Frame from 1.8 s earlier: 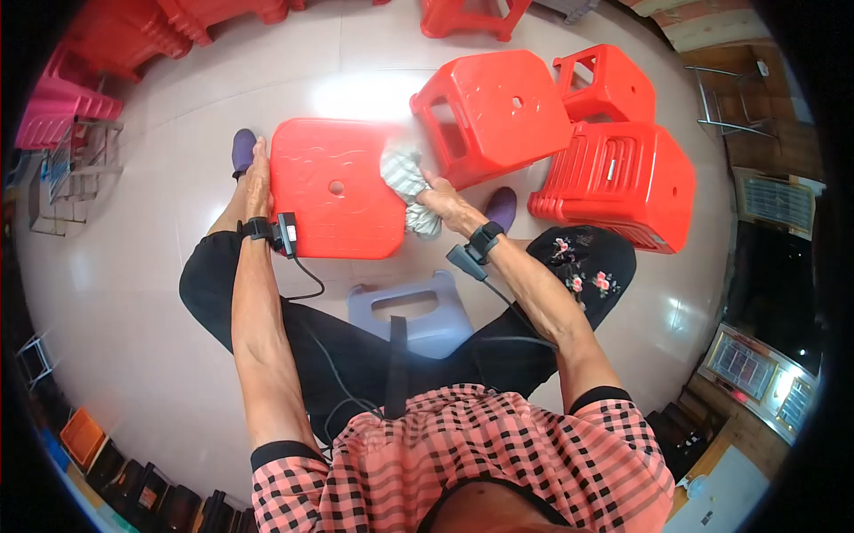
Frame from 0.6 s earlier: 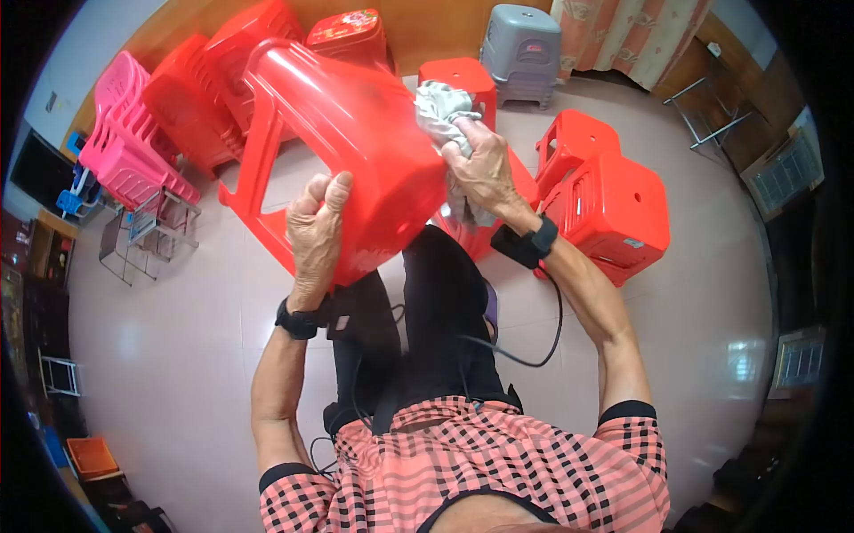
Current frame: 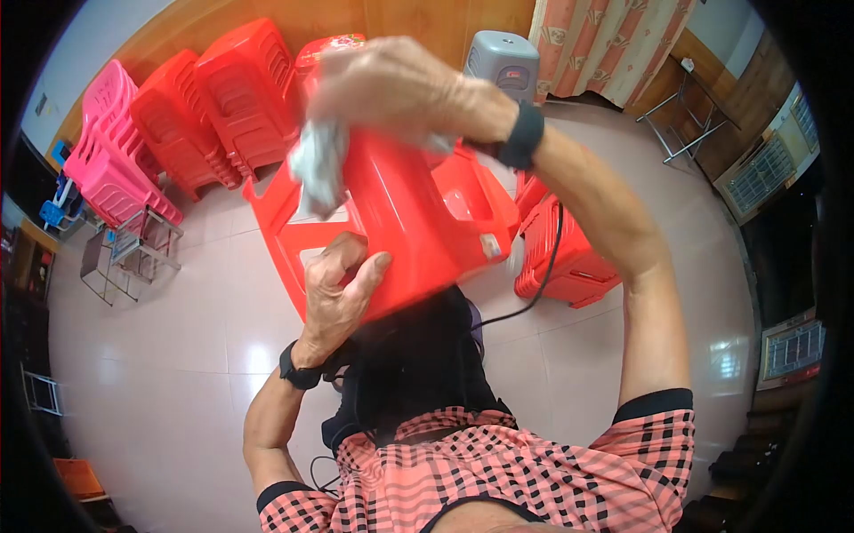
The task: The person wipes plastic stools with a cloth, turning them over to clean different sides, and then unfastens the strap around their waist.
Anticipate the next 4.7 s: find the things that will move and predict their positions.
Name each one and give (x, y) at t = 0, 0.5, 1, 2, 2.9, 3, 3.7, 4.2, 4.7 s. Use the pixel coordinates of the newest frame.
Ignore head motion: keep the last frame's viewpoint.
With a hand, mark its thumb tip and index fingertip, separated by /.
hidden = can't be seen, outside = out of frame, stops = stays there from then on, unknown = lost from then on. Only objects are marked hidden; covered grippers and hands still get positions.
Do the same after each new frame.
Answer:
red plastic stool: (374, 213) (376, 241) (396, 210) (362, 242) (374, 227) (385, 224) (389, 207) (414, 218) (420, 209)
pale striped cloth: (320, 160) (333, 130) (449, 55) (370, 141) (277, 247) (284, 258) (401, 166) (324, 203) (307, 218)
left hand: (384, 261)/(361, 271) (388, 299)/(359, 295) (404, 302)/(375, 292) (339, 146)/(363, 112) (295, 271)/(284, 247) (303, 281)/(296, 257) (422, 239)/(458, 205) (309, 218)/(303, 194) (359, 262)/(360, 255)
right hand: (343, 109)/(324, 115) (361, 151)/(353, 143) outside (395, 186)/(381, 181) (407, 117)/(408, 140) (421, 116)/(419, 138) (449, 119)/(443, 132) (471, 117)/(463, 136) (485, 119)/(476, 136)

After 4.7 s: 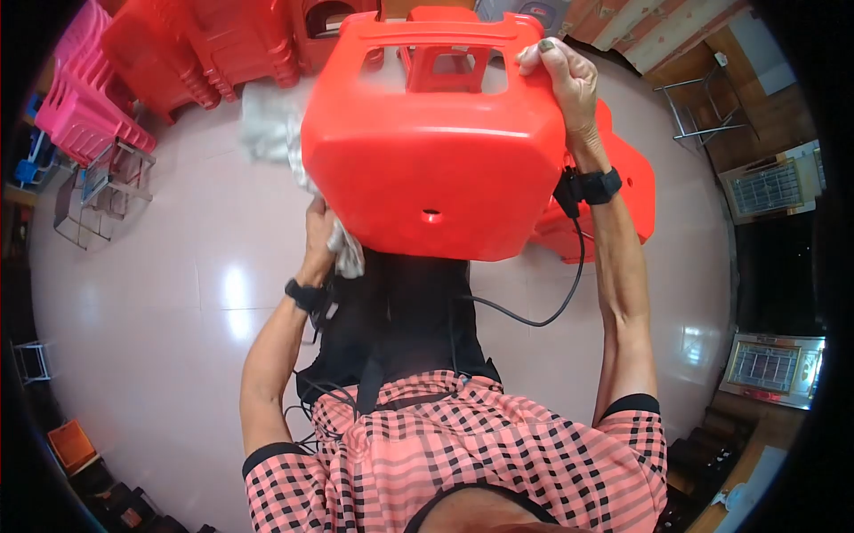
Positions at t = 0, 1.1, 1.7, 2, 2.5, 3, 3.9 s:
red plastic stool: (434, 140) (473, 131) (505, 100) (512, 115) (486, 131) (487, 138) (475, 149)
pale striped cloth: (280, 140) (353, 223) (400, 147) (432, 158) (421, 169) (421, 168) (425, 146)
left hand: (341, 196)/(343, 187) (349, 174)/(351, 163) (417, 59)/(417, 65) (439, 78)/(441, 91) (427, 134)/(428, 136) (422, 136)/(418, 131) (419, 128)/(419, 134)
right hand: (544, 42)/(524, 60) (533, 196)/(536, 161) (590, 67)/(581, 89) (566, 77)/(564, 90) (526, 104)/(526, 110) (523, 109)/(526, 112) (511, 184)/(489, 181)

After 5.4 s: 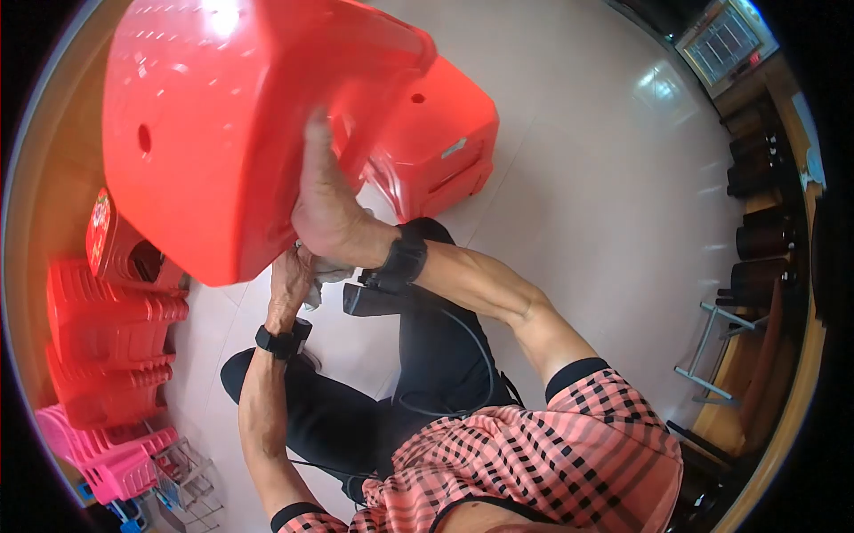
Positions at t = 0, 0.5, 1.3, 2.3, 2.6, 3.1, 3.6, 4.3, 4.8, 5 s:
red plastic stool: (247, 120) (357, 74) (357, 103) (366, 126) stops
red plastic stool: (367, 127) (463, 143) (285, 166) hidden hidden hidden hidden hidden hidden hidden
red plastic stool: (257, 166) (257, 166) (257, 166) (257, 166) (257, 166) (268, 127) (233, 164) (242, 337) (253, 335) (259, 326)
pale striped cloth: (324, 272) (370, 237) (334, 262) (235, 304) (262, 286) (310, 270) (278, 268) (244, 336) (249, 296) (248, 294)
left hand: (310, 239)/(301, 227) (367, 198)/(356, 194) (343, 217)/(335, 218) (217, 216)/(228, 228) (233, 161)/(247, 167) (281, 122)/(281, 129) (247, 180)/(251, 181) (269, 345)/(289, 344) (240, 347)/(257, 338) (243, 337)/(256, 327)
right hand: (326, 102)/(251, 122) (480, 74)/(384, 52) (426, 102)/(374, 100) (245, 285)/(250, 257) (271, 277)/(269, 263) (309, 262)/(313, 242) (284, 264)/(283, 250) (252, 301)/(251, 293) (259, 272)/(257, 243) (267, 285)/(263, 255)

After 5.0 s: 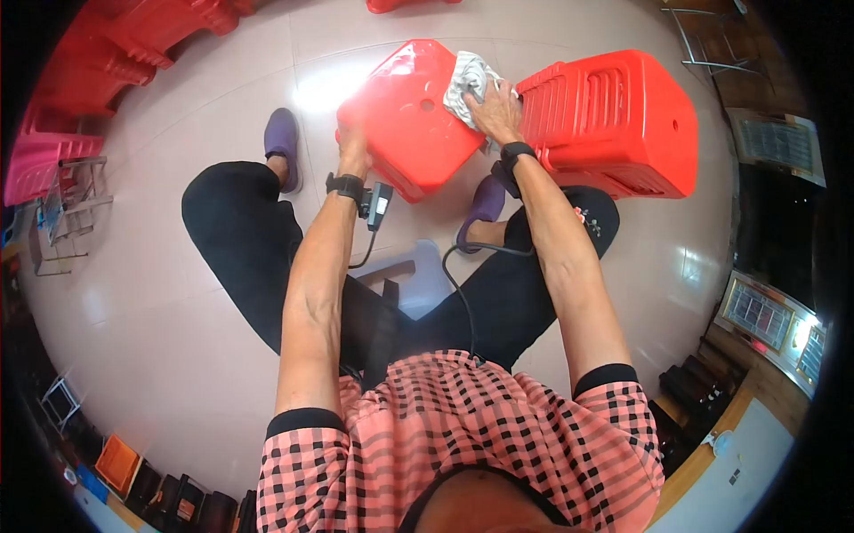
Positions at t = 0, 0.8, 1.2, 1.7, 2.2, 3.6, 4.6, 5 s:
red plastic stool: (411, 117) (415, 121) (414, 132) (438, 121) (428, 118) stops
pale striped cloth: (470, 88) (463, 115) (439, 57) (377, 81) (340, 86) stops
left hand: (357, 105)/(363, 111) (369, 120)/(375, 131) (370, 121)/(379, 136) (362, 119)/(356, 128) (418, 135)/(466, 153) (398, 118)/(429, 133) (412, 124)/(418, 129) (411, 125)/(417, 130)
right hand: (465, 98)/(488, 76) (468, 134)/(476, 107) (429, 60)/(444, 45) (395, 77)/(392, 68) (457, 68)/(450, 71) (467, 97)/(461, 97) (446, 102)/(434, 103) (445, 106)/(439, 103)

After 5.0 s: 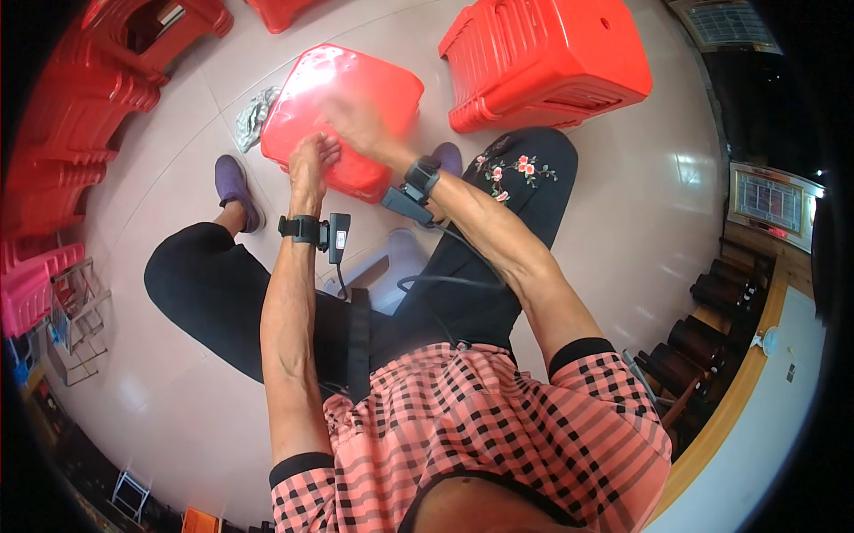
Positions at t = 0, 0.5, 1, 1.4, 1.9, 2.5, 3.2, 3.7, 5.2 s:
pale striped cloth: (254, 117) (254, 117) (254, 117) (254, 117) (254, 117) (254, 117) (254, 117) (265, 113) (364, 66)
left hand: (317, 134)/(326, 135) (319, 133)/(328, 133) (321, 135)/(325, 127) (316, 135)/(324, 131) (297, 143)/(310, 137) (293, 139)/(316, 134) (222, 124)/(219, 133) (258, 112)/(241, 103) (279, 149)/(301, 158)
right hand: (326, 106)/(321, 106) (322, 130)/(322, 127) (319, 142)/(315, 138) (327, 128)/(315, 132) (350, 114)/(344, 112) (335, 117)/(325, 118) (346, 102)/(343, 99) (345, 107)/(341, 103) (382, 42)/(406, 45)

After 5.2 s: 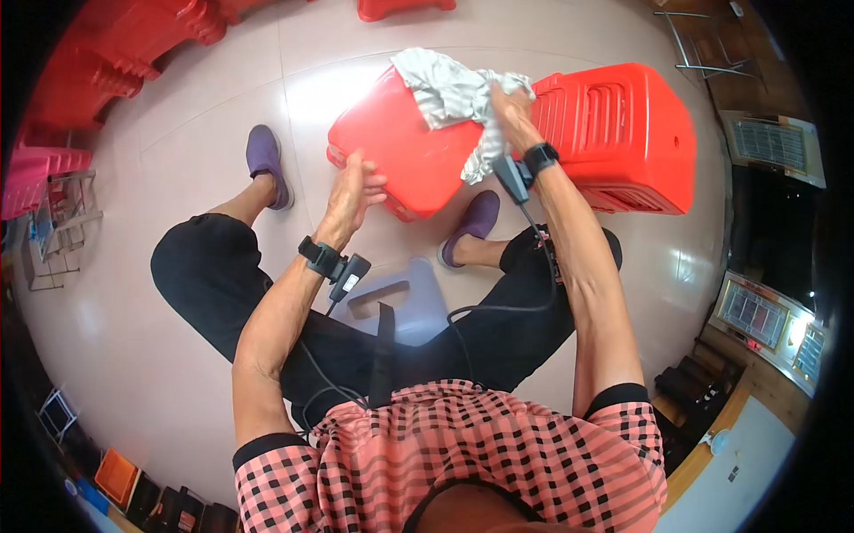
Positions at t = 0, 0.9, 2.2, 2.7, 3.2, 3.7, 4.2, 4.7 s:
red plastic stool: (407, 144) (403, 142) (435, 155) (421, 191) (420, 180) (395, 171) (378, 172) (398, 169)
pale striped cloth: (460, 96) (432, 170) (380, 193) (462, 71) (391, 172) (436, 125) (472, 145) (465, 177)
left hand: (358, 151)/(375, 168) (328, 165)/(347, 179) (405, 173)/(403, 159) (385, 174)/(386, 195) (366, 163)/(376, 157) (338, 147)/(350, 146) (317, 148)/(334, 146) (374, 156)/(376, 156)
right hand: (490, 84)/(507, 93) (467, 175)/(462, 139) (424, 196)/(402, 163) (464, 104)/(472, 75) (397, 198)/(385, 186) (467, 149)/(474, 132) (483, 173)/(495, 156) (483, 156)/(477, 141)

